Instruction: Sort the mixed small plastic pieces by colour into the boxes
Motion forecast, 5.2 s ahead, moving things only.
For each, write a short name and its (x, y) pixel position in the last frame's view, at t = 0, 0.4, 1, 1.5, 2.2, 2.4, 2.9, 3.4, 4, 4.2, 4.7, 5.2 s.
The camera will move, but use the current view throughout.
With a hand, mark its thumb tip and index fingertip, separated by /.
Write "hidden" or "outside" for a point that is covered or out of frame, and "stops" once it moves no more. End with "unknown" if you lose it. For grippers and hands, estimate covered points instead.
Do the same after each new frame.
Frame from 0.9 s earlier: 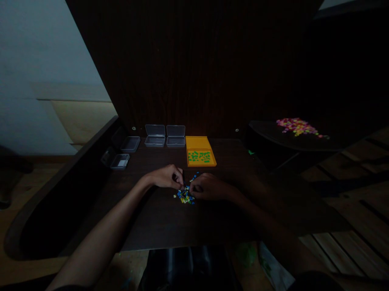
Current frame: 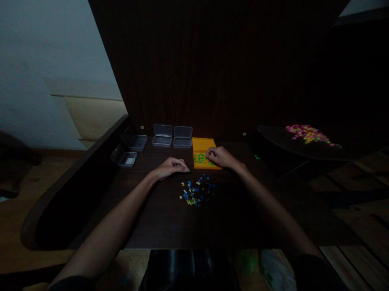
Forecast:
small green plastic piece: (190, 171) (191, 170) (190, 165) (196, 160) (209, 160) (209, 160) hidden hidden hidden hidden hidden hidden
left hand: (189, 171)/(187, 173) (189, 170)/(188, 171) (189, 165)/(188, 166) (189, 165)/(188, 165) (188, 165)/(188, 165) (188, 165)/(188, 166) (191, 181)/(190, 178) (186, 195)/(188, 193) (185, 197)/(190, 197) stops
right hand: (208, 156)/(207, 158) (208, 157)/(206, 159) (194, 165)/(192, 161) (198, 161)/(196, 159) (211, 161)/(208, 159) (212, 160)/(208, 159) (199, 186)/(193, 186) (196, 196)/(191, 197) (197, 201)/(191, 201) (195, 205)/(189, 203) (196, 204)/(191, 203) (197, 203)/(193, 203)

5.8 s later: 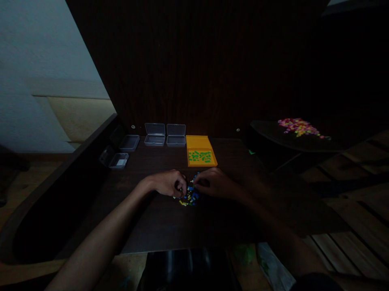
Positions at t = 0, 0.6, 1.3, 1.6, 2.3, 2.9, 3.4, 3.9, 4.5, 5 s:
small green plastic piece: (193, 184) (203, 163) (200, 159) (199, 157) (201, 157) hidden hidden hidden hidden hidden
left hand: (180, 197)/(185, 198) (181, 197)/(184, 198) (180, 197)/(184, 198) (180, 196)/(184, 198) (180, 194)/(184, 198) (181, 196)/(186, 198) (191, 176)/(190, 176) (194, 173)/(190, 171) (195, 175)/(191, 173) (196, 174)/(192, 176)
right hand: (196, 187)/(194, 187) (207, 163)/(204, 164) (203, 159)/(201, 159) (201, 157)/(201, 157) (205, 159)/(200, 158) (208, 157)/(202, 155) (209, 162)/(205, 162) (194, 172)/(191, 171) (195, 174)/(192, 173) (194, 175)/(193, 174)

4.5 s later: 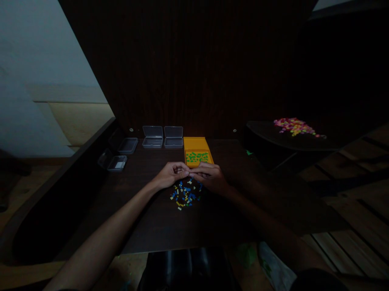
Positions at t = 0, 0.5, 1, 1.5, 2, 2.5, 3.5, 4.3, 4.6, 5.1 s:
small green plastic piece: (190, 173) (190, 175) (190, 173) (198, 166) (210, 157) (210, 155) hidden hidden hidden hidden
left hand: (191, 176)/(188, 175) (192, 175)/(189, 177) (193, 174)/(190, 175) (191, 167)/(188, 174) (186, 165)/(185, 169) (183, 163)/(183, 168) (185, 203)/(187, 198) (184, 209)/(186, 205) (183, 205)/(186, 205) (183, 198)/(187, 200)
right hand: (192, 175)/(189, 175) (191, 176)/(190, 175) (192, 175)/(190, 175) (200, 167)/(198, 168) (211, 157)/(209, 158) (212, 155)/(209, 157) (206, 200)/(197, 198) (205, 201)/(201, 199) (205, 201)/(201, 200) (202, 197)/(202, 196)

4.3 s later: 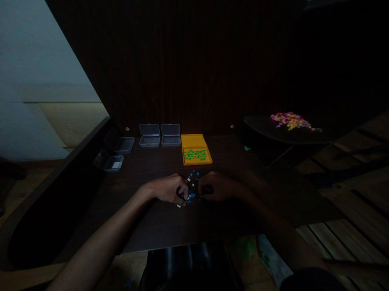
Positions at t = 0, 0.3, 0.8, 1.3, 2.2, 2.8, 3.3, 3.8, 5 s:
small green plastic piece: hidden hidden (199, 191) (201, 165) (198, 158) (198, 158) hidden hidden hidden
small green plastic piece: hidden hidden hidden (184, 169) (183, 166) (183, 166) (183, 164) (182, 161) (194, 157)
left hand: (183, 206)/(185, 202) (183, 202)/(185, 202) (182, 195)/(186, 197) (183, 170)/(184, 170) (181, 166)/(182, 167) (181, 166)/(182, 167) (182, 164)/(182, 165) stops
right hand: (204, 197)/(201, 196) (204, 197)/(200, 197) (201, 194)/(201, 193) (202, 166)/(204, 166) (199, 160)/(198, 159) (200, 160)/(198, 159) (194, 158)/(193, 156) (184, 162)/(182, 161) (196, 158)/(193, 158)

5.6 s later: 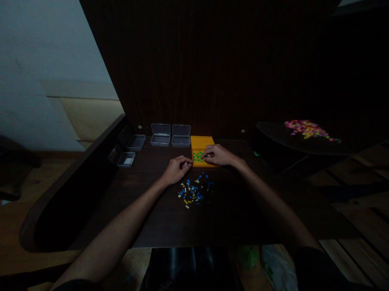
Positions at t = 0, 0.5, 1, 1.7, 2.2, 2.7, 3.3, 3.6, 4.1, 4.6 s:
small green plastic piece: hidden hidden hidden (200, 196) (209, 172) (215, 164) (204, 160) (205, 160) hidden hidden
right hand: (205, 159)/(202, 160) (205, 199)/(203, 199) (205, 201)/(203, 200) (204, 200)/(202, 200) (211, 173)/(210, 173) (215, 164)/(214, 164) (207, 162)/(204, 163) (206, 161)/(204, 162) (214, 162)/(209, 163) (214, 180)/(207, 179)

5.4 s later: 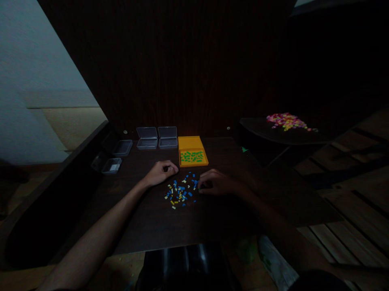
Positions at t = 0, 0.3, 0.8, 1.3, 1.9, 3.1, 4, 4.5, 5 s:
small green plastic piece: hidden hidden (203, 193) (203, 192) (201, 185) (202, 165) (198, 172) (196, 160) hidden
right hand: (200, 193)/(200, 191) (202, 195)/(203, 194) (206, 197)/(202, 190) (205, 194)/(203, 191) (202, 185)/(202, 187) (205, 165)/(203, 166) (199, 173)/(199, 175) (197, 162)/(195, 163) (200, 167)/(197, 168)

